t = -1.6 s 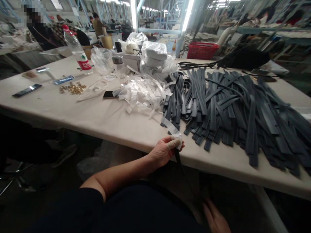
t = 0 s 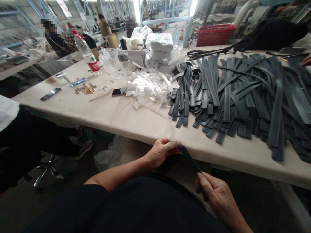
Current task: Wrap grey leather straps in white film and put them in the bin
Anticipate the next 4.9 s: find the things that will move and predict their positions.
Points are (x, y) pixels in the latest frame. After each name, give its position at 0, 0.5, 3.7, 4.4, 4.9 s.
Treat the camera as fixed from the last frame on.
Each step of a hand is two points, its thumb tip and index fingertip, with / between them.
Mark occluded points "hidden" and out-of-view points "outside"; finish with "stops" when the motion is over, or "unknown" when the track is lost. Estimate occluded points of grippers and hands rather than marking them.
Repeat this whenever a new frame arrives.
grey leather strap: (197, 171) (193, 172) hidden (184, 161) (246, 183)
translucent white film sleeve: (170, 133) (163, 128) hidden (176, 149) (240, 181)
left hand: (178, 141)/(178, 144) (186, 159)/(186, 159) unknown
right hand: (197, 173)/(199, 191) (200, 186)/(197, 193) unknown

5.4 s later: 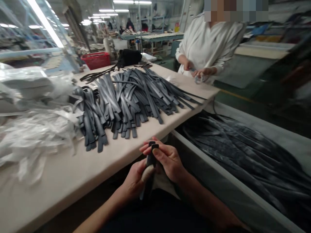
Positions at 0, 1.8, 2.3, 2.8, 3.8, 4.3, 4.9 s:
translucent white film sleeve: hidden hidden hidden hidden (11, 176) (80, 169) (85, 157)
left hand: (155, 167)/(158, 173) (138, 177)/(140, 175) (139, 181)/(142, 175) (113, 176)/(120, 169) outside/(6, 174) (92, 174)/(98, 162) (101, 182)/(107, 175)

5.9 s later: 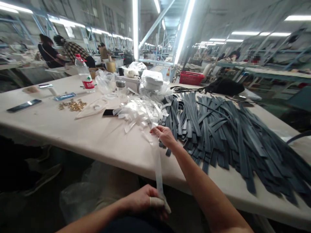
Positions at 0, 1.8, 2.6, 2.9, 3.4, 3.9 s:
translucent white film sleeve: (157, 159) (165, 157) (166, 156) (166, 158) (168, 162) (162, 163)
grey leather strap: hidden hidden (211, 213) (197, 192) (172, 181) outside
left hand: (166, 205)/(169, 213) (174, 198)/(175, 201) (175, 199)/(176, 201) (175, 203)/(176, 204) (177, 204)/(176, 210) (172, 192)/(168, 194)

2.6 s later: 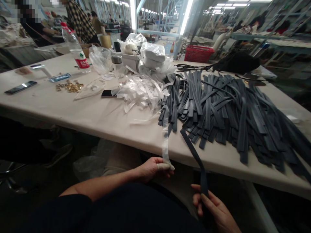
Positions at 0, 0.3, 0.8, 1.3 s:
translucent white film sleeve: (166, 133) (166, 134) (167, 137) (162, 138)
grey leather strap: (204, 178) (193, 162) (170, 153) (175, 206)
left hand: (172, 166)/(174, 169) (172, 169)/(173, 171) (174, 170)/(172, 175) (169, 161)/(166, 163)
right hand: (203, 191)/(193, 186) (186, 160)/(177, 164) (166, 154)/(165, 157) (184, 204)/(176, 215)

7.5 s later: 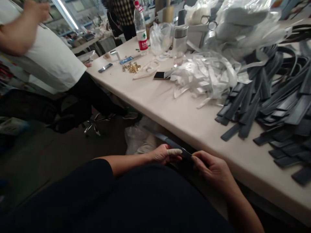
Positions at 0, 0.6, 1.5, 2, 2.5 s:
grey leather strap: (185, 153) (181, 157) (182, 155) (178, 153) (184, 157)
left hand: (181, 150)/(182, 151) (171, 139)/(171, 142) (175, 144)/(176, 146) (178, 148)/(179, 151) (180, 147)/(179, 149)
right hand: (192, 156)/(191, 161) (190, 163)/(194, 170) (192, 166)/(194, 168) (186, 165)/(184, 157) unknown

